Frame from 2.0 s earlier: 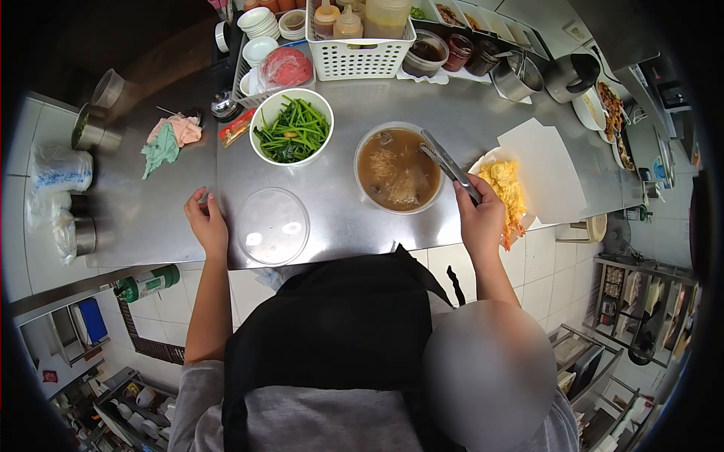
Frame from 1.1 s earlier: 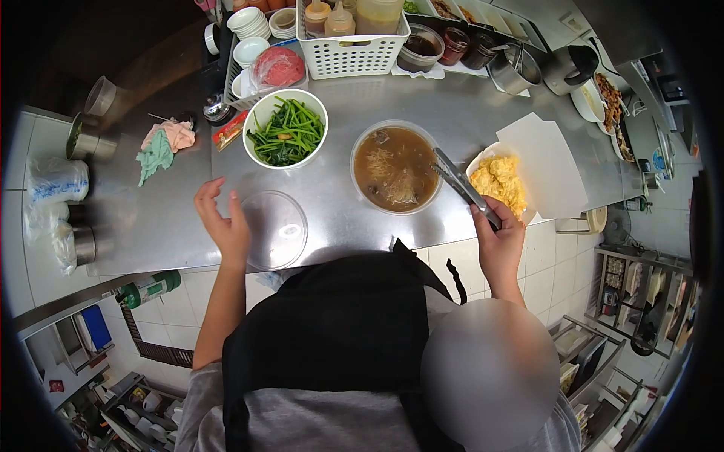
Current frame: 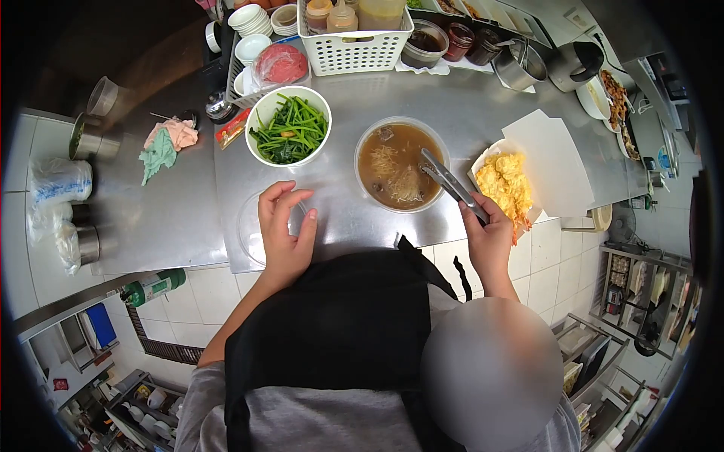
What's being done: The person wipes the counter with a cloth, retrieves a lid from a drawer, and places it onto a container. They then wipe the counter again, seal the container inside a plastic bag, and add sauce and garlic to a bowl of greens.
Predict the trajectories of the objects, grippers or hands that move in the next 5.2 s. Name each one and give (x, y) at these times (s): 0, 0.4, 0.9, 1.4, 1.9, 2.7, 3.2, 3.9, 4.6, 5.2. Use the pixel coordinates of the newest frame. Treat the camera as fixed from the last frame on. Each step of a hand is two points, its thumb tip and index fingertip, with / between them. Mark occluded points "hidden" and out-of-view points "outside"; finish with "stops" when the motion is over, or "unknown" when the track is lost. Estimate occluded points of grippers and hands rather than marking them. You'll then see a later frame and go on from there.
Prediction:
metal tongs: (454, 184) (463, 180) (490, 178) (559, 88) (530, 59) (529, 53) (529, 53) (529, 53) (529, 53) hidden
clear round plastic lid: (267, 228) (267, 228) (275, 226) (275, 230) (291, 224) (382, 153) (407, 169) (396, 163) (398, 179) (235, 246)
clear plastic soup container: (402, 164) (402, 164) (402, 164) (402, 164) (402, 164) (402, 164) (402, 164) (402, 164) (399, 180) (239, 246)
left hand: (309, 209)/(308, 192) (310, 212)/(309, 194) (295, 229)/(293, 215) (295, 275)/(295, 256) (293, 271)/(289, 266) (360, 213)/(363, 204) (368, 216)/(381, 208) (367, 142)/(364, 122) (362, 156)/(370, 139) (194, 240)/(207, 213)
right hand: (462, 203)/(466, 195) (469, 201)/(474, 192) (498, 202)/(503, 191) (564, 124)/(559, 114) (544, 52)/(542, 57) (440, 178)/(453, 150) (453, 117)/(437, 101) (407, 150)/(417, 113) (449, 161)/(422, 153) (254, 239)/(265, 197)

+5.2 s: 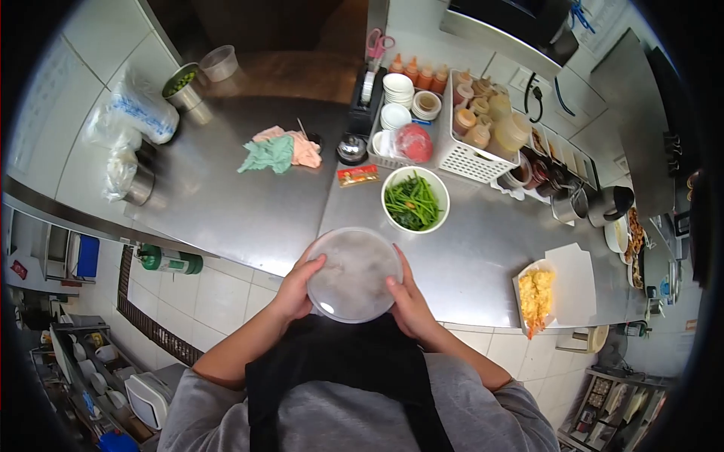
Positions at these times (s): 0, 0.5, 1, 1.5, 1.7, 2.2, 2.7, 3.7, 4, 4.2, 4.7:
clear round plastic lid: (353, 275) (275, 212) stops
clear plastic soup container: (353, 276) (276, 215) stops
metal receipt spike: (310, 140) (310, 140) (297, 105) (191, 147) (165, 151) stops
left hand: (324, 254)/(334, 237) (250, 196)/(263, 184) (242, 153)/(243, 131) (173, 136)/(181, 137) (156, 141)/(160, 139) (235, 108)/(234, 97) (368, 110)/(357, 105) (260, 179)/(260, 160) (268, 185)/(274, 170) (269, 184)/(277, 183) (270, 184)/(279, 181)
right hand: (386, 276)/(391, 247) (297, 136)/(307, 126) (276, 112)/(274, 110) (236, 143)/(239, 133) (334, 116)/(338, 113) (351, 93)/(354, 104) (331, 194)/(332, 204) (285, 241)/(288, 250) (287, 239)/(287, 252) (282, 237)/(283, 251) (256, 160)/(264, 175)

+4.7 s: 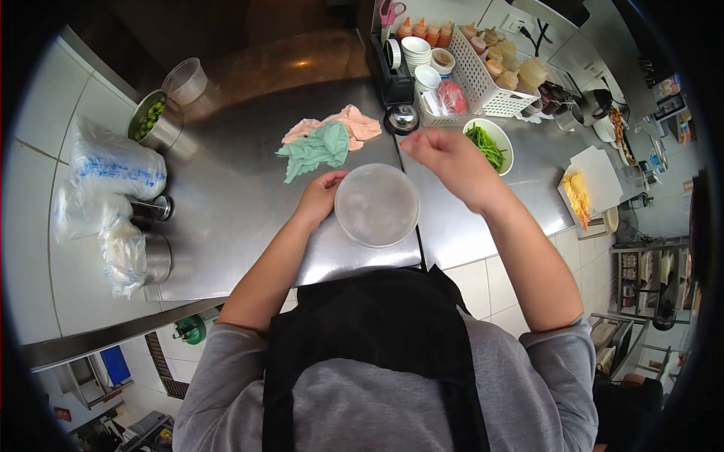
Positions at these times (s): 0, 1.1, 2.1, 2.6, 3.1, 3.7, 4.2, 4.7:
pink cloth: (351, 125) (351, 125) (351, 125) (313, 123) (357, 126) stops
clear plastic bag: hidden hidden hidden (82, 185) (222, 223) (394, 238) (495, 345) (470, 346)
left hand: (348, 179)/(353, 173) (404, 256)/(416, 210) (271, 176)/(260, 151) (71, 168)/(69, 168) (306, 217)/(309, 210) (371, 243)/(358, 221) (464, 285)/(470, 266) (450, 345)/(438, 315)
right hand: (405, 145)/(419, 160) (418, 231)/(418, 236) (383, 153)/(383, 129) (312, 135)/(320, 131) (242, 140)/(220, 120) (456, 197)/(471, 179) (495, 399)/(497, 382) (495, 349)/(505, 316)

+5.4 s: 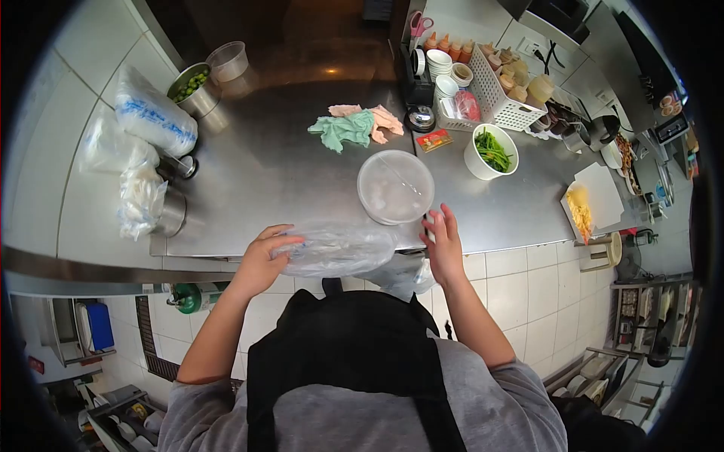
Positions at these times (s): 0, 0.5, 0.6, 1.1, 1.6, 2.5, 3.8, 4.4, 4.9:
clear round plastic lid: (396, 185) (393, 183) (391, 183) (370, 180) (365, 196) (358, 190) stops
clear plastic soup container: (395, 189) (390, 184) (388, 185) (366, 182) (363, 195) stops
clear plastic bag: (337, 249) (288, 170) (299, 171) (336, 211) (357, 200) (360, 183) (372, 146) (381, 166) (364, 183)
left hand: (286, 250)/(300, 239) (270, 189)/(264, 174) (281, 193)/(271, 171) (349, 222)/(341, 188) (332, 205)/(322, 184) (347, 203)/(356, 197) (410, 207)/(409, 174) (370, 212)/(361, 199) (338, 194)/(324, 193)
right hand: (434, 213)/(434, 206) (424, 183)/(418, 174) (423, 181)/(418, 172) (405, 171)/(392, 164) (394, 184)/(392, 172) (384, 163)/(389, 145) (426, 112)/(434, 142) (425, 159)/(430, 114) (401, 138)/(390, 146)

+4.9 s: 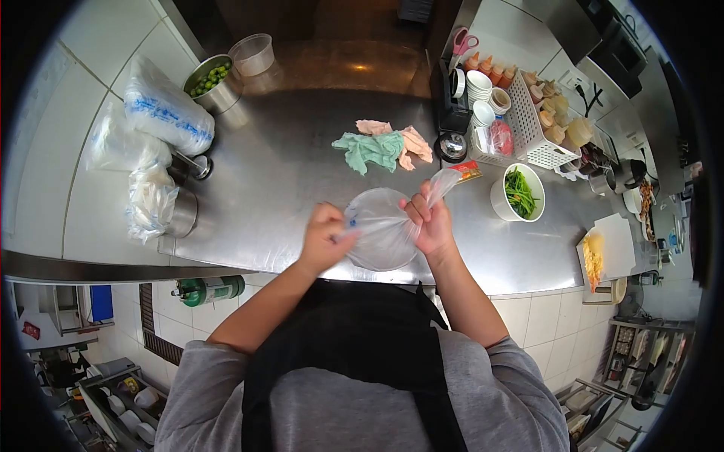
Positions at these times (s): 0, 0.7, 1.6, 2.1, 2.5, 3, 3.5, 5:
left hand: (358, 232)/(344, 229) (385, 185)/(388, 181) (380, 210)/(380, 190) (363, 214)/(364, 207) (369, 207)/(371, 205) (361, 215)/(364, 214) (370, 206)/(370, 204) (376, 217)/(379, 208)
right hand: (432, 180)/(420, 188) (361, 195)/(364, 174) (373, 216)/(388, 199) (400, 228)/(396, 222) (401, 249)/(401, 242) (392, 229)/(397, 231) (372, 212)/(373, 209) (400, 223)/(397, 213)

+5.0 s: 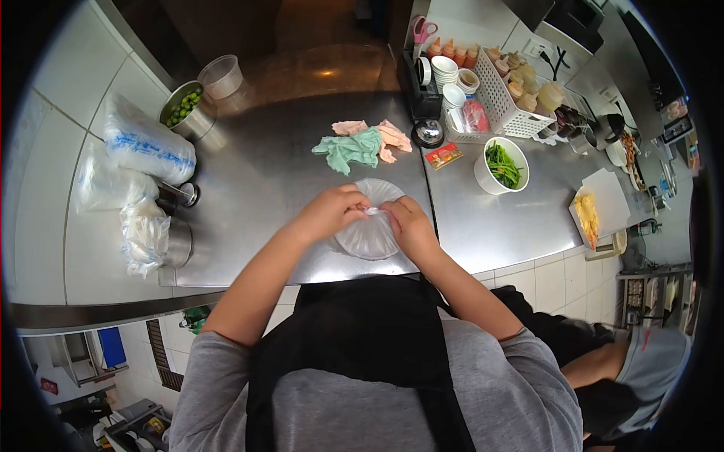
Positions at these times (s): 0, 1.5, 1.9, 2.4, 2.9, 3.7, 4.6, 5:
metal tongs: hidden hidden hidden hidden hidden hidden (595, 131) (579, 169)
clear round plastic lid: (371, 218) (390, 217) (386, 216) (374, 215) stops
clear plastic soup container: (371, 220) (390, 221) (384, 220) (366, 222) stops
brown sauce squeeze bottle: (526, 102) (526, 102) (525, 99) (569, 124) (559, 171) (524, 104) stops
white paper bowl of greens: (502, 165) (502, 165) (502, 165) (502, 165) (504, 165) (507, 163) (506, 166) (501, 184)
left hand: (366, 211)/(368, 202) (400, 212)/(400, 174) (401, 195)/(392, 163) (478, 161)/(471, 156) (487, 153)/(476, 155) (489, 162)/(474, 145) (484, 161)/(481, 151) (465, 181)/(454, 163)
right hand: (390, 213)/(385, 204) (554, 153)/(552, 154) (522, 107)/(531, 104) (583, 97)/(568, 94) (538, 177)/(543, 165) (527, 108)/(531, 95) (603, 118)/(604, 124) (582, 188)/(573, 180)

